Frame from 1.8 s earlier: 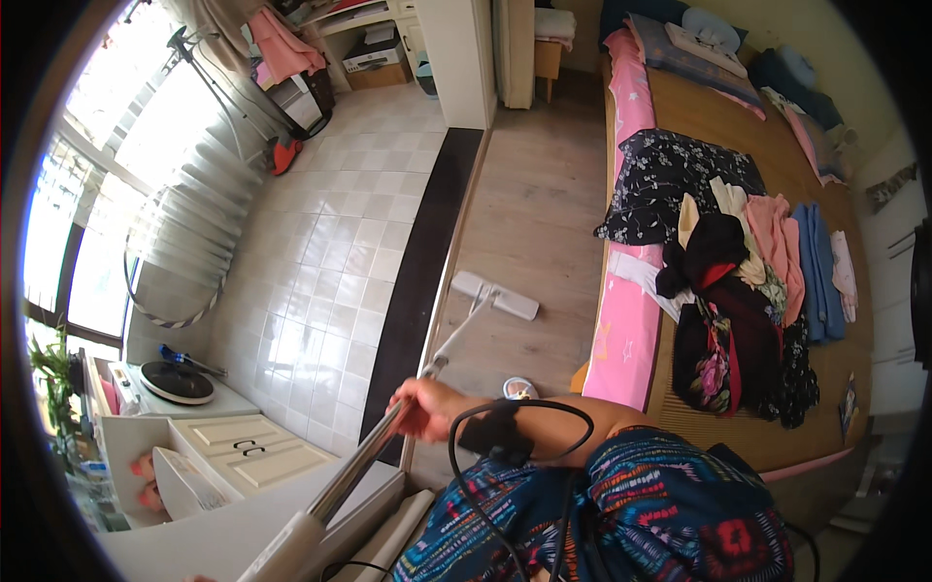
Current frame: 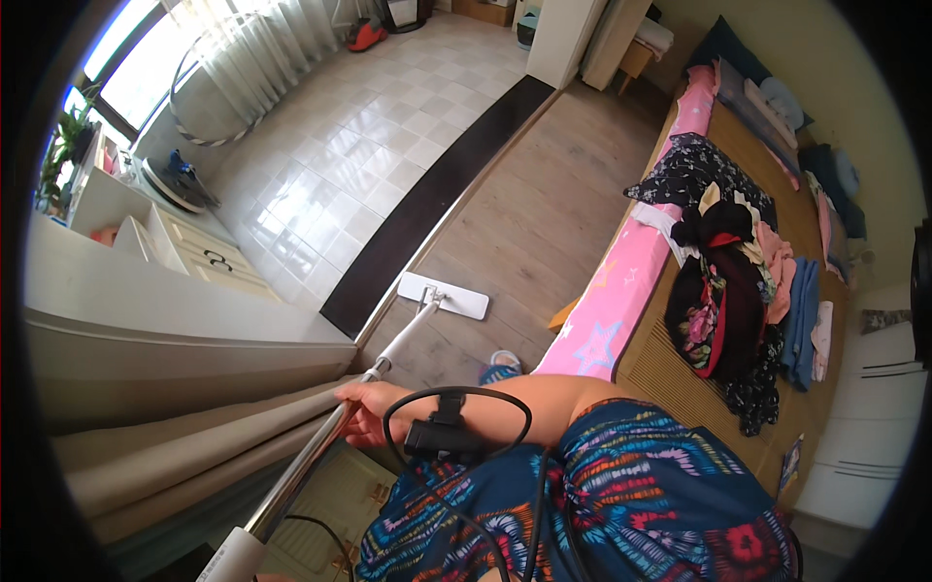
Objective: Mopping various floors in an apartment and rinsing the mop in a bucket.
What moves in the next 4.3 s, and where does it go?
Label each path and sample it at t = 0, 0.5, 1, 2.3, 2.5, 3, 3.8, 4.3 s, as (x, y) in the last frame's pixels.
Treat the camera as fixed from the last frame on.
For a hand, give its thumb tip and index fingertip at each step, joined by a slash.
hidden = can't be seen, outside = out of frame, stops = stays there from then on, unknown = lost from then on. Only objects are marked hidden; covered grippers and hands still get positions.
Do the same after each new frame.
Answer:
white flat mop with metal pole: (370, 381) (507, 249) (609, 235) (426, 536) (467, 548) (529, 460) outside outside
right hand: (336, 388)/(334, 408) (491, 235)/(497, 241) (607, 215)/(604, 223) (418, 519)/(424, 522) (447, 455)/(458, 459) (492, 369)/(497, 374) (445, 507)/(450, 509) (448, 539)/(451, 538)

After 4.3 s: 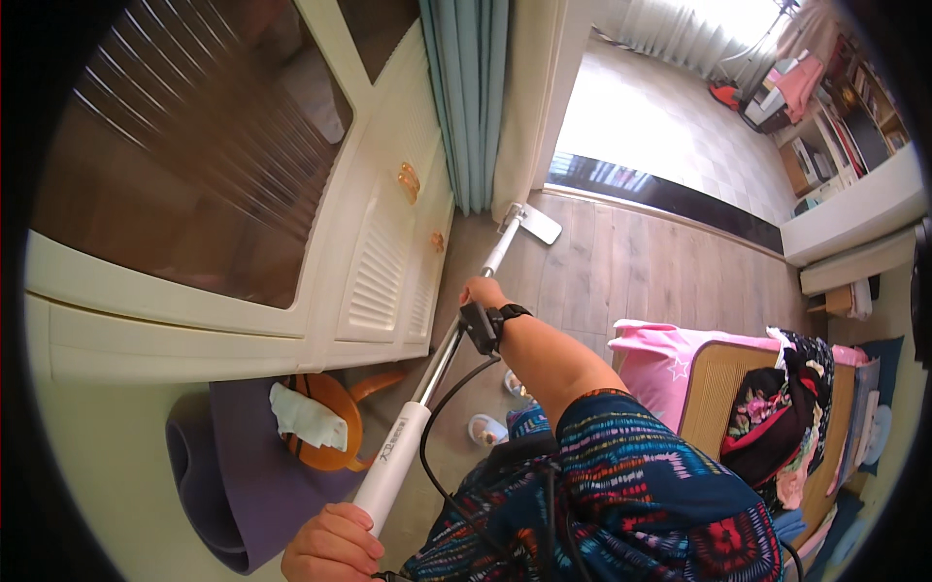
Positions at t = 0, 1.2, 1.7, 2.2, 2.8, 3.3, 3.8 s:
white flat mop with metal pole: (457, 329) (430, 497) (435, 523) (491, 518) (505, 442) (420, 566) (464, 514)
left hand: (386, 572)/(365, 572) outside unknown
right hand: (464, 294)/(465, 299) (428, 413)/(434, 422) (423, 513)/(427, 515) (458, 428)/(462, 431) (473, 357)/(473, 366) (418, 552)/(425, 561) (466, 494)/(468, 506)

